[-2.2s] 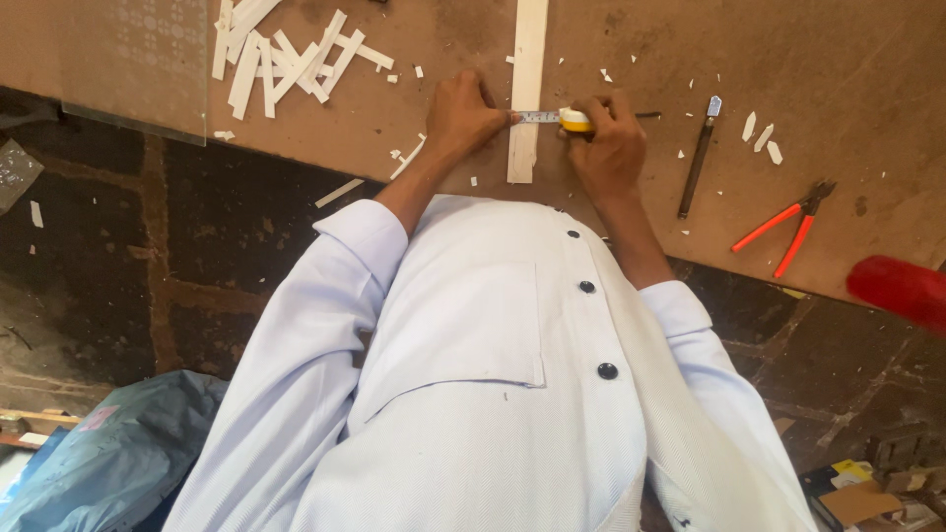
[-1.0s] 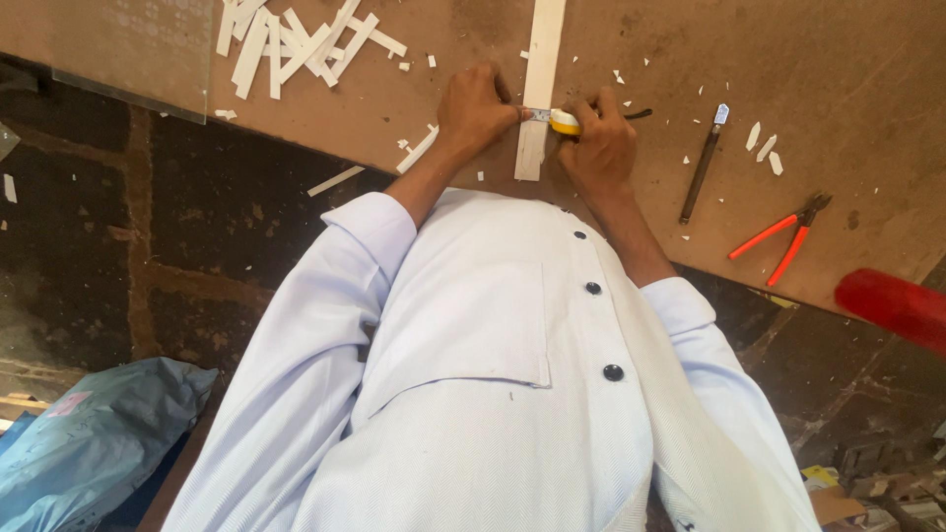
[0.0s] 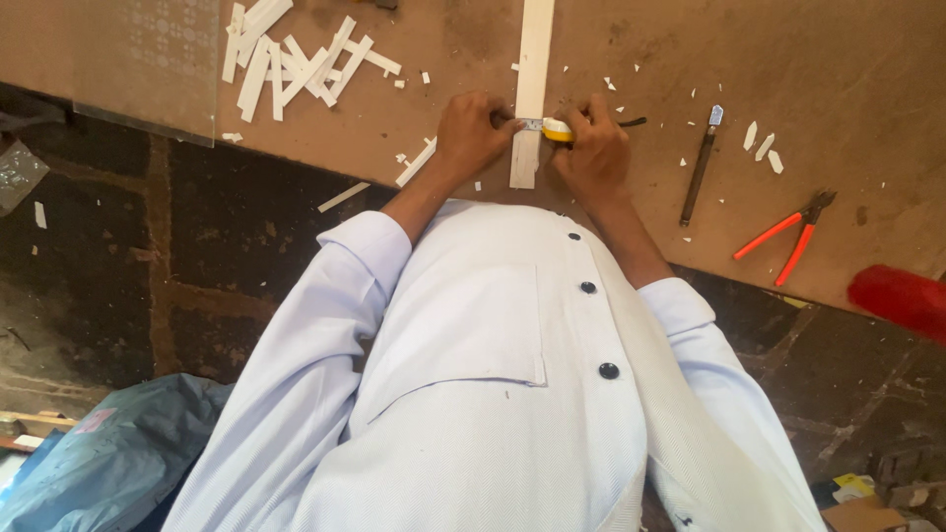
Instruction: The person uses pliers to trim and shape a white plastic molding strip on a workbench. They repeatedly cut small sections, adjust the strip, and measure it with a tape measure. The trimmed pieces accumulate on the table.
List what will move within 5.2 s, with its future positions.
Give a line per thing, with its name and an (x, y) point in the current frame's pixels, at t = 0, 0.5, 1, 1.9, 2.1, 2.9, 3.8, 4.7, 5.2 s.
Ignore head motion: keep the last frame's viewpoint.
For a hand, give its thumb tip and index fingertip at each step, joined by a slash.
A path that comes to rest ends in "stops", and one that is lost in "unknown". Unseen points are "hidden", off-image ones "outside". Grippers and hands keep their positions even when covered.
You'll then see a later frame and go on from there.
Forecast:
yellow and white tape measure: (557, 130) (557, 130) (556, 131) (559, 123) (572, 70) outside outside stops
left hand: (524, 122)/(511, 117) (522, 124)/(517, 116) (524, 125)/(520, 118) (526, 115)/(525, 103) (533, 45)/(536, 24) outside outside outside outside
right hand: (565, 139)/(558, 121) (567, 141)/(559, 119) (566, 139)/(556, 120) (567, 131)/(560, 103) (581, 85)/(576, 53) outside outside outside outside

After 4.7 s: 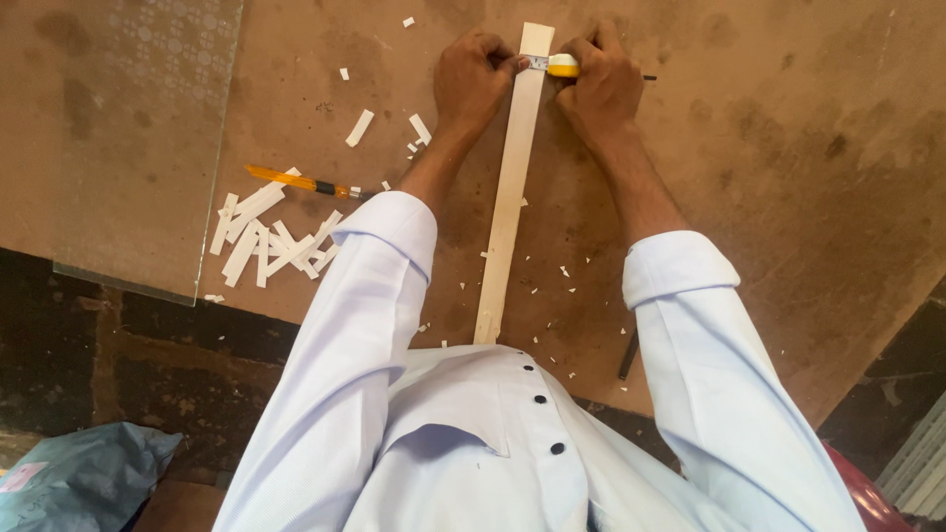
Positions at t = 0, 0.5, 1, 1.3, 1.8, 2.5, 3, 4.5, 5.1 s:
yellow and white tape measure: (562, 65) (562, 65) (564, 66) (565, 123) (518, 286) (542, 233) (532, 225) (528, 236) (528, 274)
left hand: (528, 56)/(511, 57) (527, 56)/(509, 59) (528, 54)/(510, 48) (536, 128)/(523, 91) (498, 283)/(497, 266) (488, 223)/(483, 215) (502, 221)/(486, 205) (500, 224)/(479, 208) (472, 243)/(470, 238)
right hand: (569, 70)/(562, 51) (563, 68)/(558, 51) (559, 70)/(561, 50) (553, 131)/(565, 107) (512, 290)/(513, 267) (534, 241)/(549, 227) (527, 229)/(537, 214) (528, 236)/(533, 222) (534, 284)/(525, 260)

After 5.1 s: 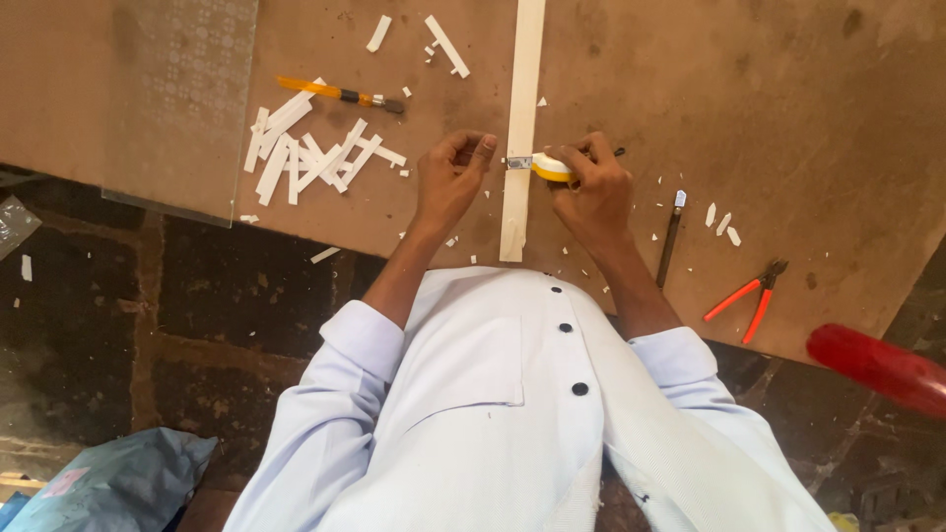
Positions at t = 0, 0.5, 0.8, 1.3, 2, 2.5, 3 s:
yellow and white tape measure: (551, 167) (559, 191) (547, 208) stops
left hand: (494, 139)/(491, 143) (459, 176)/(458, 175) (443, 181)/(444, 180) (440, 191)/(440, 189) stops
right hand: (558, 178)/(548, 149) (561, 197)/(558, 175) (556, 216)/(548, 194) (539, 214)/(536, 197) (549, 216)/(545, 201) (547, 216)/(543, 203) (539, 222)/(541, 198)

